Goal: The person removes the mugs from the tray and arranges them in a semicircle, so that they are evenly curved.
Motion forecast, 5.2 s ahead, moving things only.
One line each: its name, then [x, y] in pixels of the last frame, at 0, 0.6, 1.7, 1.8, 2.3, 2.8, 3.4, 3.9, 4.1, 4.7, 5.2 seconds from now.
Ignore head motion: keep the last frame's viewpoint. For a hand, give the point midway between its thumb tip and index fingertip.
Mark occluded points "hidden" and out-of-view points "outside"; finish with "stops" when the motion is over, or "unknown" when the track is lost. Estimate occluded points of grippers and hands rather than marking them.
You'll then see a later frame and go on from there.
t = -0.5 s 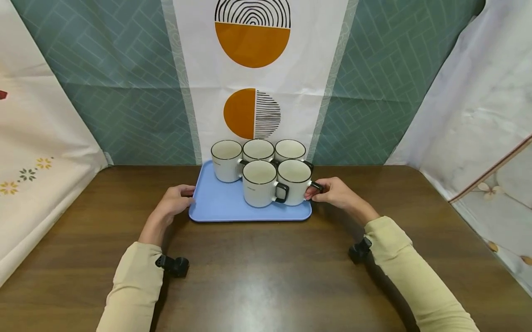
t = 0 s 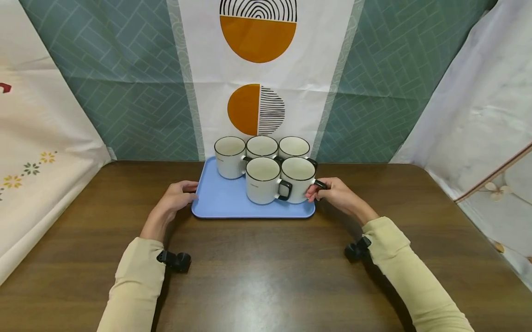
white mug with black handle: [298, 180] [298, 179] [330, 139] [336, 133] [338, 147] [334, 159] stops
right hand: [309, 194] [314, 186] [353, 145] [357, 139] [357, 149] [350, 159] [346, 162] [353, 138] [339, 139] [285, 181] [275, 195]

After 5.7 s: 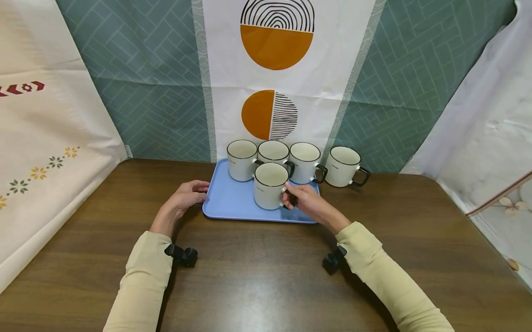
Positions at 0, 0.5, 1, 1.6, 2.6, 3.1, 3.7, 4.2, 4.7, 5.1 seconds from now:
white mug with black handle: [271, 186] [273, 189] [280, 181] [342, 133] [389, 155] [378, 171] [374, 174] stops
right hand: [282, 193] [288, 193] [301, 185] [368, 140] [406, 158] [394, 174] [389, 180] [388, 180] [397, 164] [364, 157]

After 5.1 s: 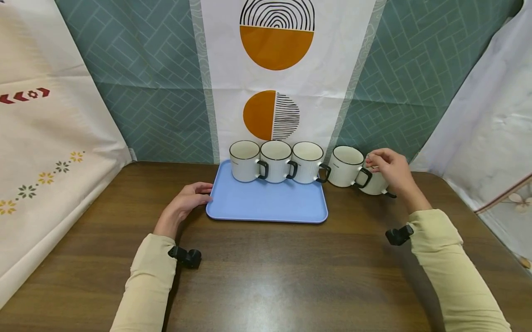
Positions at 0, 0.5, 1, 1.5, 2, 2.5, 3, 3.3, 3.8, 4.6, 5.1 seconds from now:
white mug with black handle: [307, 162] [307, 162] [307, 162] [307, 163] [307, 164] [313, 163] [349, 160] [395, 142] [436, 150] [422, 183] [419, 187]
right hand: [367, 155] [330, 163] [316, 174] [313, 175] [316, 170] [326, 167] [374, 164] [423, 151] [460, 159] [445, 187] [441, 196]

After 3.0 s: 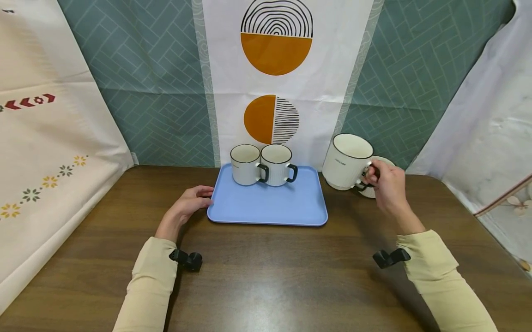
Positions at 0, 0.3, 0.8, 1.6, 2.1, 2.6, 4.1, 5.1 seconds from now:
white mug with black handle: [347, 162] [393, 145] [434, 152] [420, 185] [418, 189] [415, 191] [410, 195] [410, 195]
right hand: [372, 166] [420, 153] [457, 161] [443, 189] [440, 198] [437, 202] unknown

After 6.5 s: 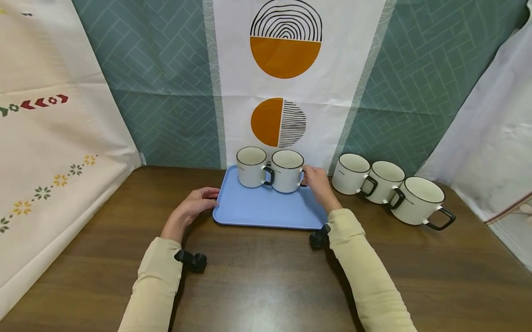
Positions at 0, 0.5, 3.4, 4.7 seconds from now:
white mug with black handle: [287, 172] [299, 177] hidden [427, 230]
right hand: [305, 172] [321, 175] unknown

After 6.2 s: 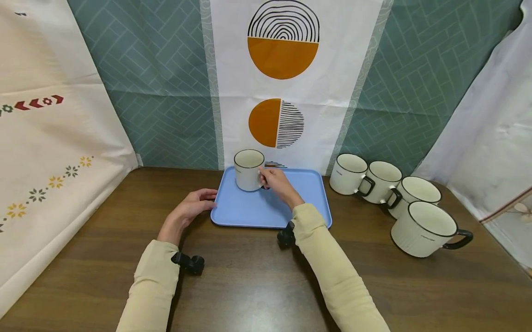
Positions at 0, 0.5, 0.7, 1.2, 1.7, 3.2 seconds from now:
white mug with black handle: [249, 171] [252, 178] [254, 184] [285, 189] [334, 211] [389, 235]
right hand: [257, 174] [267, 173] [272, 177] [309, 190] [363, 215] [416, 251]

